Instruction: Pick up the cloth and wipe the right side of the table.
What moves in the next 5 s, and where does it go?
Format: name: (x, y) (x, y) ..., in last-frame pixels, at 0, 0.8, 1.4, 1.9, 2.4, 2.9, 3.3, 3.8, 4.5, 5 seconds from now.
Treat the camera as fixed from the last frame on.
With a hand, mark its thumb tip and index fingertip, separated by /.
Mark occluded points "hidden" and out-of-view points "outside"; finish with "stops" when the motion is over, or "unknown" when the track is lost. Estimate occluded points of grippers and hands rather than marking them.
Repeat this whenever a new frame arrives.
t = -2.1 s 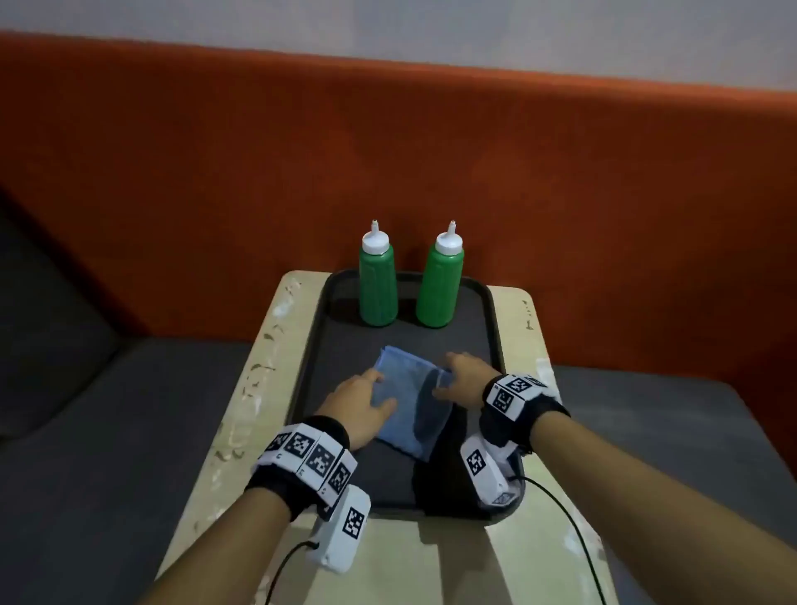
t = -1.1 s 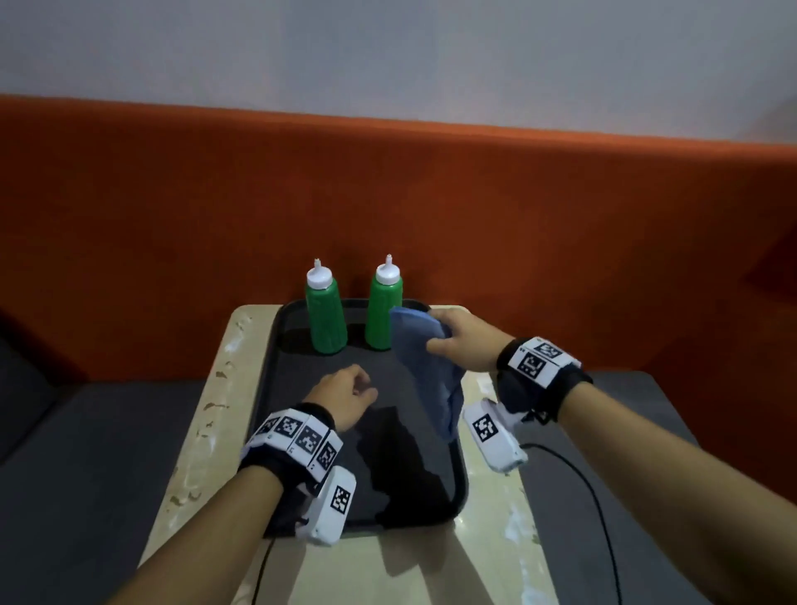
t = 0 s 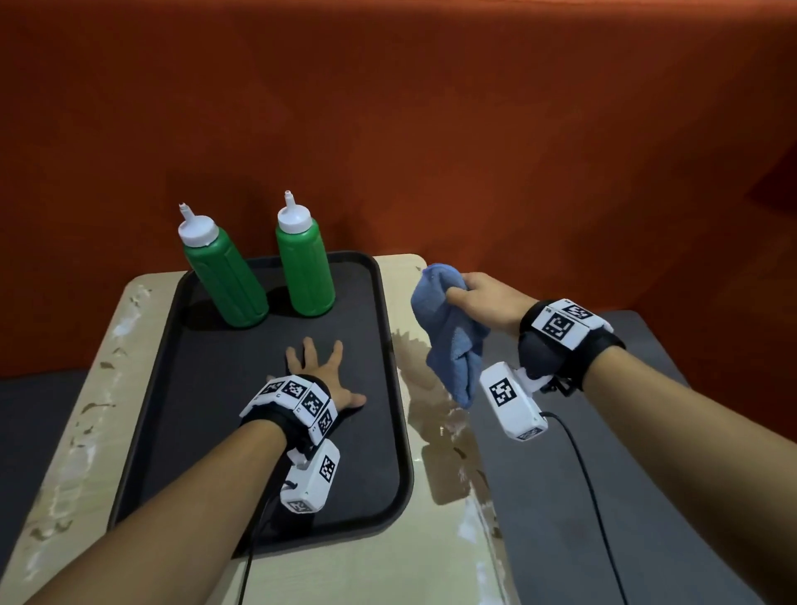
blue cloth: (450, 332) (459, 262) (430, 255) (417, 275) (420, 279) (427, 293) (433, 286) (433, 331) (433, 310) (442, 349)
left hand: (363, 402)/(337, 341) (374, 375)/(355, 328) (379, 369)/(373, 322) stops
right hand: (449, 295)/(446, 307) (468, 260)/(459, 268) (448, 255)/(419, 250) (428, 288)/(414, 270) (432, 290)/(414, 277) (438, 310)/(454, 312) (436, 282)/(441, 292) (444, 338)/(423, 316) (445, 332)/(426, 308) (451, 383)/(430, 352)

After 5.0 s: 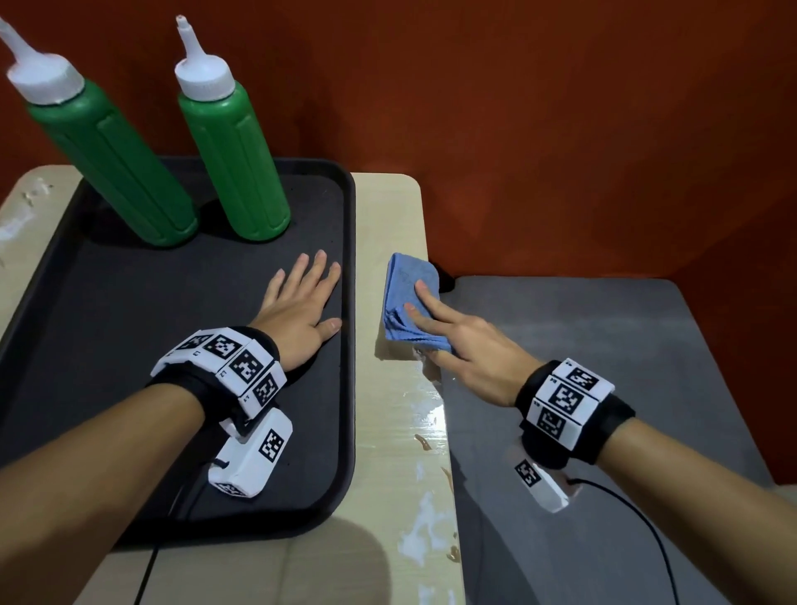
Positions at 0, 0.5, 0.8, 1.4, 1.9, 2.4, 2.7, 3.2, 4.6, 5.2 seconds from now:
blue cloth: (412, 302) (456, 316) (440, 294) (421, 363) (455, 407) (435, 367) (437, 398) (439, 441) (440, 464) (429, 447)
left hand: (337, 317)/(336, 261) (336, 316)/(335, 261) (336, 317)/(335, 261) (354, 318)/(354, 265) (365, 346)/(362, 296) (364, 358)/(349, 301) (355, 409)/(336, 346) (358, 413)/(335, 351) (360, 462)/(337, 381) (359, 463)/(335, 382)
right hand: (425, 349)/(403, 305) (469, 307)/(450, 328) (443, 294)/(436, 311) (439, 400)/(417, 396) (466, 411)/(459, 438) (441, 381)/(434, 399) (449, 423)/(460, 443) (454, 466)/(475, 492) (457, 501)/(484, 526) (455, 463)/(475, 504)

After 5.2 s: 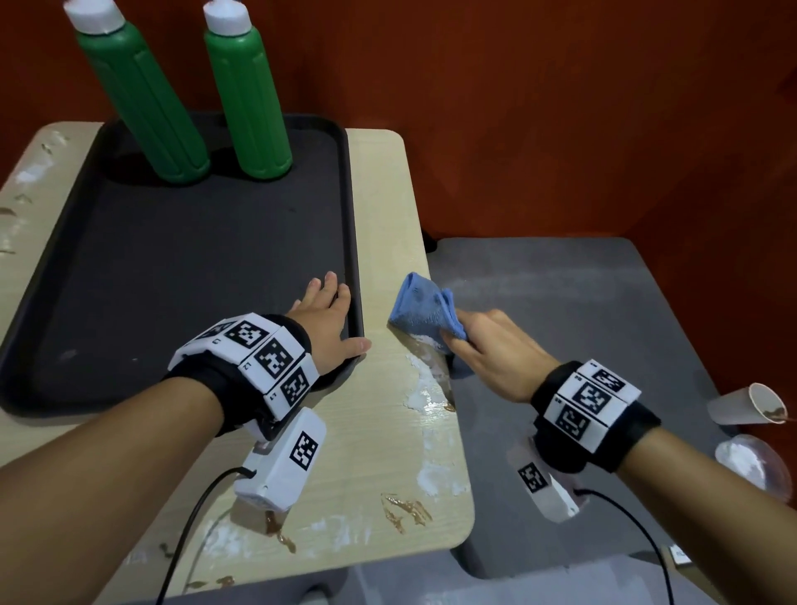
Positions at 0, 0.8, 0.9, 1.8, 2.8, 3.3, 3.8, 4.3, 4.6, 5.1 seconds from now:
blue cloth: (426, 313) (467, 357) (484, 342) (429, 357) (453, 366) (422, 302) (436, 419) (462, 407) (434, 435) (439, 465)
right hand: (448, 329)/(466, 347) (475, 340)/(466, 363) (494, 310)/(482, 316) (450, 379)/(481, 392) (459, 360)/(467, 385) (436, 325)/(466, 338) (455, 461)/(430, 452) (472, 401)/(460, 419) (441, 489)/(428, 419) (444, 501)/(420, 492)

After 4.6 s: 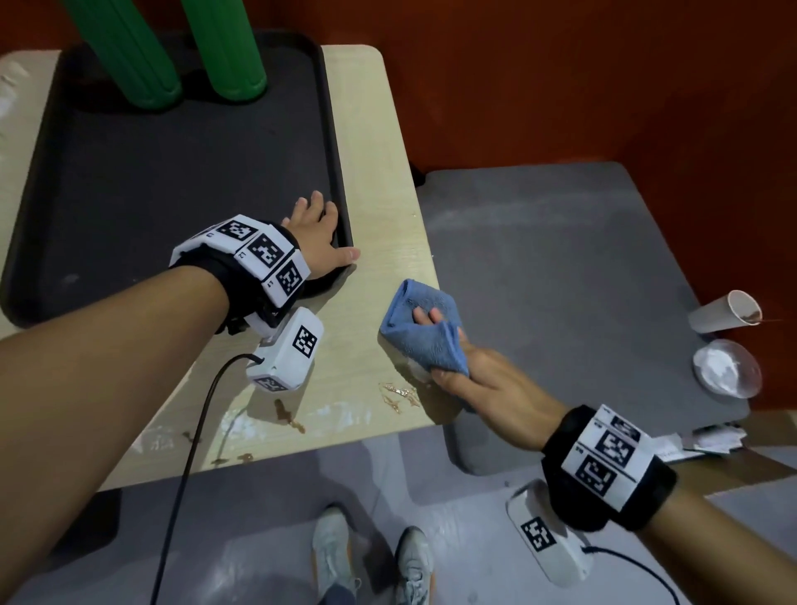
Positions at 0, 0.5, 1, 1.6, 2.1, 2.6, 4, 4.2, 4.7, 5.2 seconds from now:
blue cloth: (423, 327) (428, 348) (446, 356) (447, 392) (483, 397) (454, 399) (464, 399) (459, 408) (450, 392) (439, 386)
left hand: (355, 250)/(328, 202) (355, 250)/(327, 203) (360, 295)/(330, 235) (309, 342)/(323, 298) (296, 340)/(323, 299) (292, 349)/(330, 298) (295, 341)/(327, 287) stops
right hand: (431, 369)/(417, 316) (434, 376)/(412, 373) (452, 348)/(447, 384) (448, 395)/(454, 427) (499, 370)/(482, 387) (458, 395)/(436, 418) (471, 375)/(441, 383) (466, 383)/(440, 400) (455, 373)/(427, 379) (445, 362)/(420, 369)

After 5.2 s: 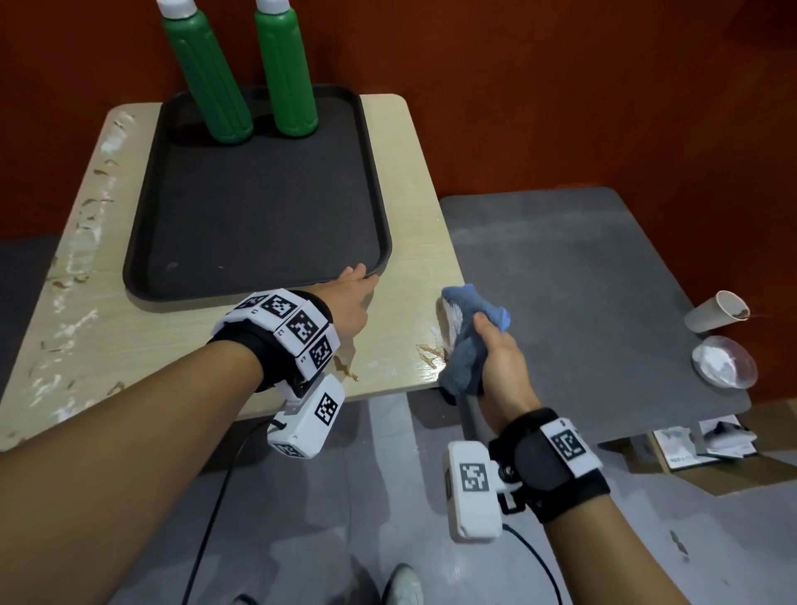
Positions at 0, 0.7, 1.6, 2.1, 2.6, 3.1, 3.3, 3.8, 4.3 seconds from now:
blue cloth: (468, 336) (473, 338) (474, 338) (477, 343) (428, 362) (437, 353) (398, 365) (425, 333) (414, 345)
left hand: (355, 304)/(375, 271) (353, 304)/(376, 270) (359, 305)/(378, 273) (358, 306)/(376, 276) (342, 307)/(375, 275) (332, 301)/(373, 267) stops
right hand: (472, 317)/(452, 322) (476, 321)/(456, 322) (478, 315)/(453, 313) (480, 318)/(456, 320) (433, 354)/(420, 348) (447, 327)/(429, 341) (397, 346)/(381, 352) (436, 309)/(417, 298) (421, 321)/(411, 310)

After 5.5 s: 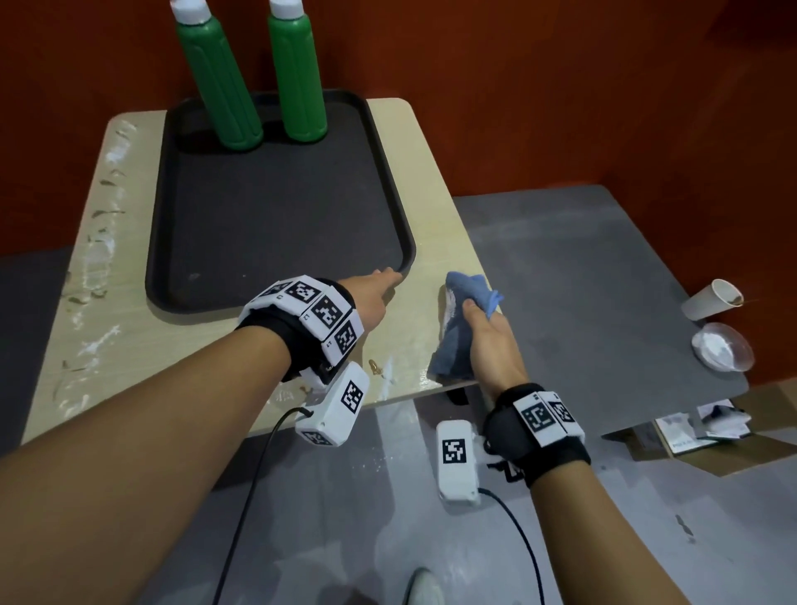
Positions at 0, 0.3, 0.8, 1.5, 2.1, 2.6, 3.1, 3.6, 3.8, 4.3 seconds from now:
blue cloth: (462, 322) (440, 345) (468, 318) (470, 318) (467, 322) (468, 326) (466, 331) (469, 324) (468, 329) (453, 347)
left hand: (360, 302)/(397, 266) (362, 303)/(398, 268) (378, 292)/(398, 270) (381, 292)/(399, 272) (383, 291)/(399, 271) (384, 296)/(401, 268) (386, 294)/(399, 269) (382, 296)/(400, 267) stops
right hand: (463, 298)/(454, 294) (440, 336)/(427, 347) (470, 301)/(452, 298) (475, 295)/(461, 287) (472, 303)/(455, 295) (474, 303)/(460, 292) (474, 310)/(463, 300) (475, 304)/(462, 294) (473, 308)/(461, 294) (460, 324)/(448, 310)

